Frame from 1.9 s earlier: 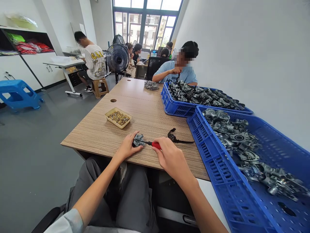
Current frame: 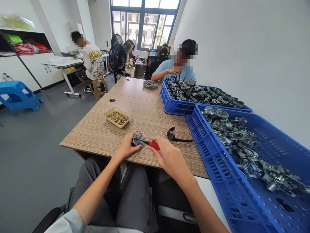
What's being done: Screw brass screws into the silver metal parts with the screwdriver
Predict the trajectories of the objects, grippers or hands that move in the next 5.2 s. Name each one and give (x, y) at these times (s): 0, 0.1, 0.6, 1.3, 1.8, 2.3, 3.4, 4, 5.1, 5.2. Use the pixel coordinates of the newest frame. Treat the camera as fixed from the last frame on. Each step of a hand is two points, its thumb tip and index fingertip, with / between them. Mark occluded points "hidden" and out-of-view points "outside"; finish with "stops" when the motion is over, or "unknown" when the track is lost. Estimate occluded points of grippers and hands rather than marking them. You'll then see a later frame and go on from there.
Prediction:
red-handled screwdriver: (152, 144) (151, 144) (152, 143) (153, 143) (154, 143) (153, 143) (145, 151) stops
silver metal part: (137, 140) (137, 139) (137, 139) (137, 140) (138, 139) (138, 140) (140, 145) stops
left hand: (141, 145)/(138, 131) (141, 145)/(138, 131) (141, 145)/(138, 131) (141, 146)/(139, 131) (141, 146)/(139, 131) (141, 145)/(139, 131) (144, 153)/(145, 138) stops
right hand: (152, 146)/(152, 143) (151, 147)/(151, 143) (151, 145)/(152, 143) (153, 145)/(154, 143) (153, 144)/(154, 142) (152, 144)/(153, 143) (141, 148)/(141, 148) stops

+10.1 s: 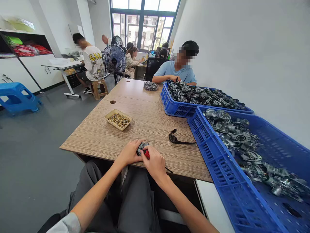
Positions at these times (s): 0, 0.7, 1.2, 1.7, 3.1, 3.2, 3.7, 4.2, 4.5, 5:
red-handled screwdriver: (147, 155) (148, 154) (173, 149) (172, 143) (161, 148) (161, 149) (160, 151) (156, 152) (163, 149) (161, 148)
right hand: (144, 151)/(143, 151) (143, 151)/(143, 151) (168, 138)/(166, 144) (168, 144)/(171, 140) (161, 151)/(162, 148) (161, 149)/(164, 149) (161, 153)/(160, 149) (159, 154)/(157, 153) (166, 151)/(163, 148) (168, 151)/(161, 147)

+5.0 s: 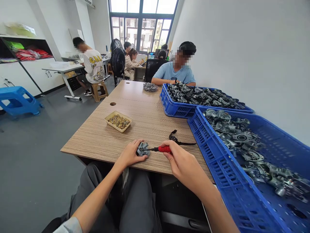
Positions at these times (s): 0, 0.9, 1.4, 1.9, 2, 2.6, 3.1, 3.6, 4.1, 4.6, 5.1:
red-handled screwdriver: (161, 149) (162, 148) (156, 157) (155, 160) (158, 155) (160, 152) stops
right hand: (168, 153)/(161, 148) (165, 151)/(162, 147) (161, 162)/(158, 163) (159, 163)/(157, 165) (158, 156)/(160, 159) (160, 152)/(164, 152) (157, 153)/(161, 152) (159, 153)/(160, 153) (160, 151)/(164, 151) (159, 155)/(160, 151) (159, 154)/(160, 154)

